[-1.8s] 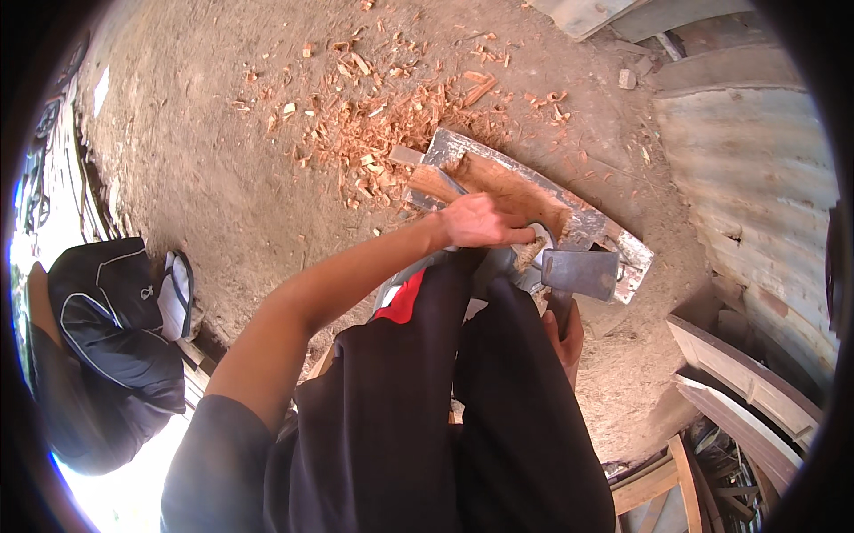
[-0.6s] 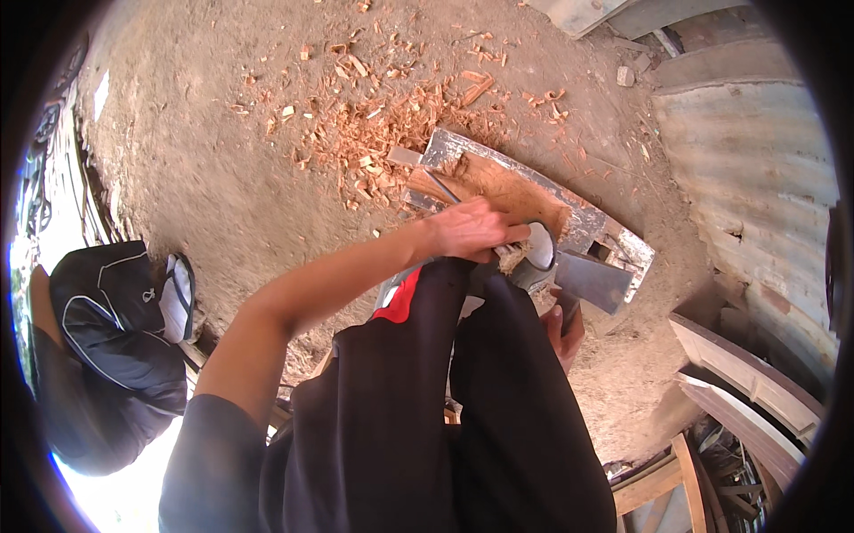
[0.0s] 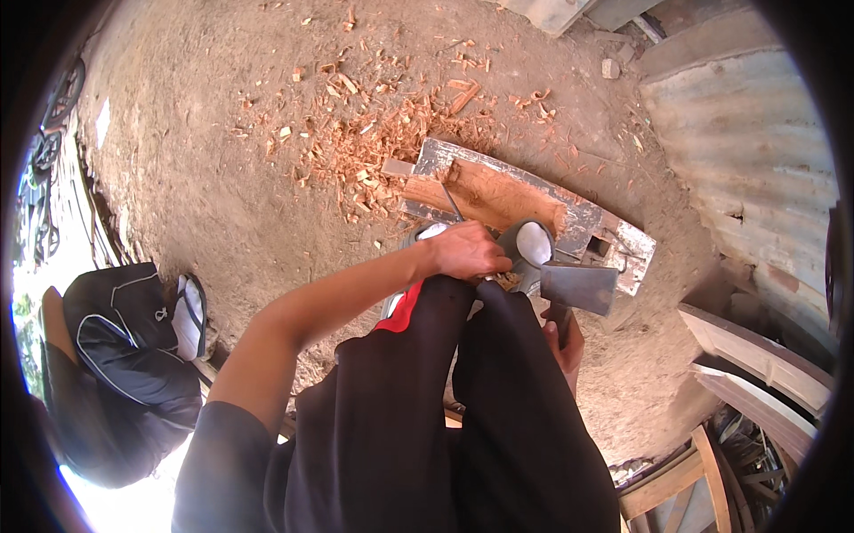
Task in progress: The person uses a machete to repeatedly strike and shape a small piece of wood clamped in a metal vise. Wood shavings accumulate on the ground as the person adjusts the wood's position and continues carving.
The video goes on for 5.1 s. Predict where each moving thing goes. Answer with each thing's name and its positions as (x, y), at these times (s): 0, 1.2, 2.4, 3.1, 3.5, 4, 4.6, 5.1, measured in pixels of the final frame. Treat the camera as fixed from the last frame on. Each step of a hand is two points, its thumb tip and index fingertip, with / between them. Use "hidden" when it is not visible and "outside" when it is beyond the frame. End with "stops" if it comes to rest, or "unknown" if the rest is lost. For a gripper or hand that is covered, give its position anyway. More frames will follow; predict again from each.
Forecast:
chisel with frayed wooden handle: (476, 244) (485, 227) (491, 218) (489, 220) (492, 213) (471, 211) (497, 234) (502, 221)
hatchet with steel head and dark handle: (564, 302) (556, 302) (539, 293) (557, 301) (564, 295) (556, 277) (588, 307) (582, 277)
left hand: (481, 269)/(489, 263) (497, 257)/(503, 241) (501, 238)/(506, 222) (497, 245)/(507, 232) (501, 237)/(501, 223) (487, 235)/(484, 223) (513, 260)/(524, 243) (525, 238)/(532, 221)
right hand: (551, 319)/(546, 312) (527, 310)/(537, 307) (520, 309)/(531, 298) (523, 316)/(534, 307) (531, 293)/(541, 288) (528, 291)/(539, 280) (556, 327)/(565, 319) (556, 298)/(566, 286)

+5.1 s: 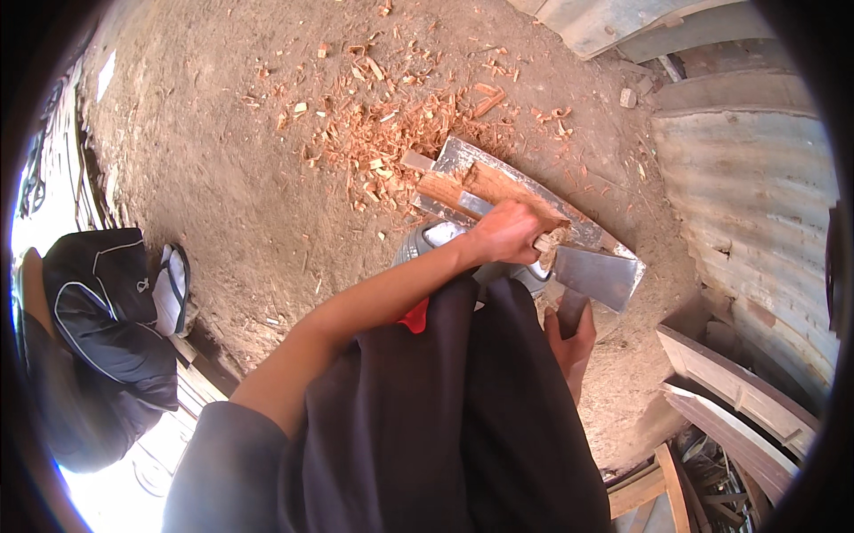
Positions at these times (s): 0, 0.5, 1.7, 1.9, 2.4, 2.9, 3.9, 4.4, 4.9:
chisel with frayed wooden handle: (510, 228) (512, 225) (507, 222) (504, 223) (501, 221) (499, 220) stops
hatchet with steel head and dark handle: (582, 292) (603, 299) (595, 285) (573, 283) (595, 284) (609, 298) (587, 283) (584, 268) (568, 272)
left hand: (530, 247)/(538, 233) (533, 243)/(538, 231) (527, 239)/(531, 228) (529, 239)/(534, 229) (523, 238)/(536, 221) (529, 238)/(529, 223) (524, 234)/(534, 219) (519, 227)/(522, 213) (525, 228)/(527, 215)
right hand: (556, 308)/(566, 299) (559, 305)/(570, 296) (561, 301)/(569, 296) (553, 299)/(561, 293) (580, 292)/(572, 293) (581, 299)/(571, 298) (570, 286)/(561, 289) (569, 284)/(563, 285) (558, 282)/(554, 279)

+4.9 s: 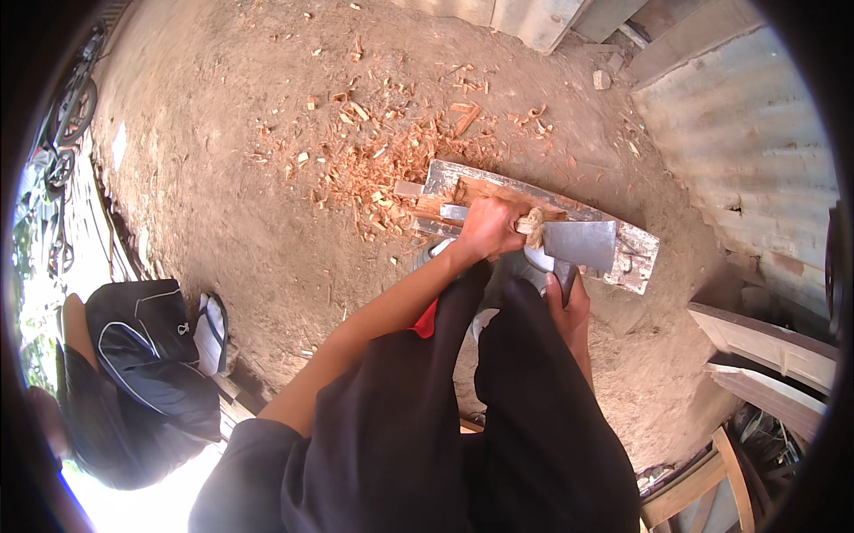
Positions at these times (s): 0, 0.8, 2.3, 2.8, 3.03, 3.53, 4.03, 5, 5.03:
chisel with frayed wooden handle: (492, 221) (489, 224) (515, 231) (512, 229) (510, 226) (509, 219) stops
hatchet with steel head and dark handle: (567, 263) (577, 266) (607, 279) (593, 267) (583, 267) (595, 258) (581, 244) (613, 258) (612, 258)
left hand: (521, 229)/(520, 217) (514, 235)/(521, 217) (539, 242)/(547, 225) (537, 240)/(547, 222) (534, 237)/(540, 224) (532, 226)/(535, 214) (531, 220)/(528, 212) (534, 229)/(531, 221) (533, 228)/(529, 221)
right hand: (558, 273)/(557, 272) (567, 283)/(562, 281) (601, 296)/(589, 298) (583, 287)/(578, 288) (570, 284)/(566, 284) (586, 279)/(577, 285) (580, 258)/(572, 264) (612, 273)/(595, 277) (611, 273)/(594, 277)

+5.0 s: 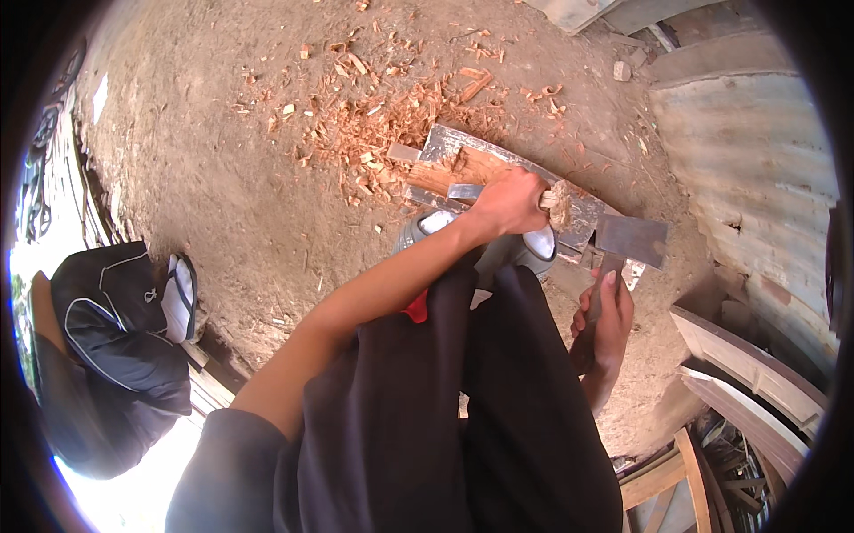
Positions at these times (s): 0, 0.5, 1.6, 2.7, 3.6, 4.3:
hatchet with steel head and dark handle: (617, 257) (604, 250) (599, 234) (617, 249) (580, 249) (575, 252)
left hand: (535, 212)/(532, 203) (532, 207)/(542, 188) (523, 202)/(534, 178) (529, 205)/(530, 190) (528, 215)/(531, 199) (528, 219)/(535, 197)
right hand: (614, 273)/(594, 273) (576, 266)/(568, 262) (590, 256)/(580, 254) (590, 261)/(581, 261) (570, 268)/(560, 271) (570, 265)/(562, 269)

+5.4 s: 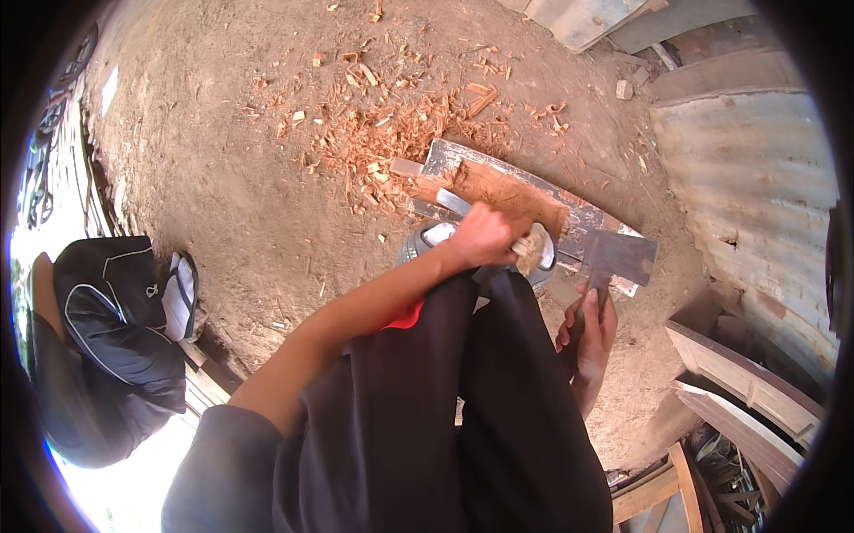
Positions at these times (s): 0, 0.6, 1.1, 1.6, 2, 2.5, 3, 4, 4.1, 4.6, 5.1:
chisel with frayed wooden handle: (490, 228) (499, 225) (502, 222) (497, 222) (499, 217) (488, 216) (498, 226) (491, 228) (489, 228) (497, 220) (469, 216)
hatchet with steel head and dark handle: (604, 272) (589, 276) (596, 284) (585, 278) (603, 270) (563, 269) (568, 283) (571, 290) (572, 290) (580, 292) (551, 278)
left hand: (517, 249)/(522, 229) (520, 247)/(528, 228) (528, 238)/(532, 220) (523, 234)/(528, 217) (526, 235)/(536, 217) (522, 232)/(526, 213) (531, 243)/(541, 231) (513, 252)/(522, 247) (510, 249)/(520, 246) (518, 239)/(532, 230) (493, 241)/(505, 226)
right hand: (594, 291)/(580, 290) (568, 291)/(568, 287) (563, 295)/(565, 288) (576, 292)/(569, 290) (586, 286)/(578, 286) (554, 283)/(550, 285) (558, 300)/(551, 304) (555, 310)/(553, 304) (555, 311)/(553, 305) (541, 297)/(552, 288) (526, 297)/(533, 287)

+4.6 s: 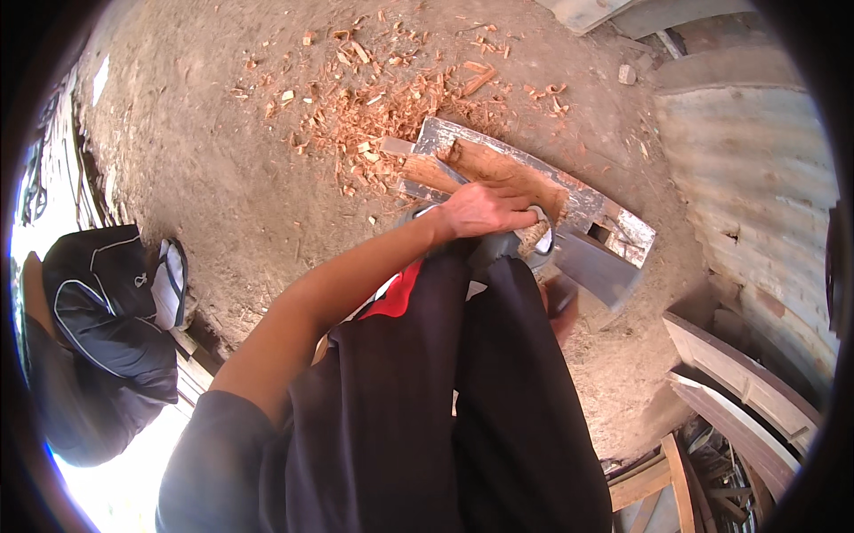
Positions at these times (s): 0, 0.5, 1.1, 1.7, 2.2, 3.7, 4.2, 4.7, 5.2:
chisel with frayed wooden handle: (491, 203) (461, 198) (489, 212) (492, 200) (493, 198) (491, 197) (486, 195) (485, 197) (478, 194)
hatchet with steel head and dark handle: (576, 278) (546, 263) (586, 286) (589, 280) (596, 264) (585, 274) (571, 260) (570, 271) (563, 270)
left hand: (512, 222)/(527, 213) (487, 224)/(499, 209) (506, 234)/(518, 218) (519, 217)/(526, 202) (515, 212)/(519, 202) (517, 209)/(528, 196) (515, 207)/(522, 191) (513, 211)/(527, 193) (504, 211)/(518, 192)
right hand: (536, 283)/(547, 273) (520, 283)/(528, 272) (555, 303)/(561, 294) (563, 302)/(564, 292) (565, 279)/(562, 276) (568, 279)/(563, 279) (558, 275)/(552, 276) (556, 278)/(552, 278) (546, 282)/(543, 275)

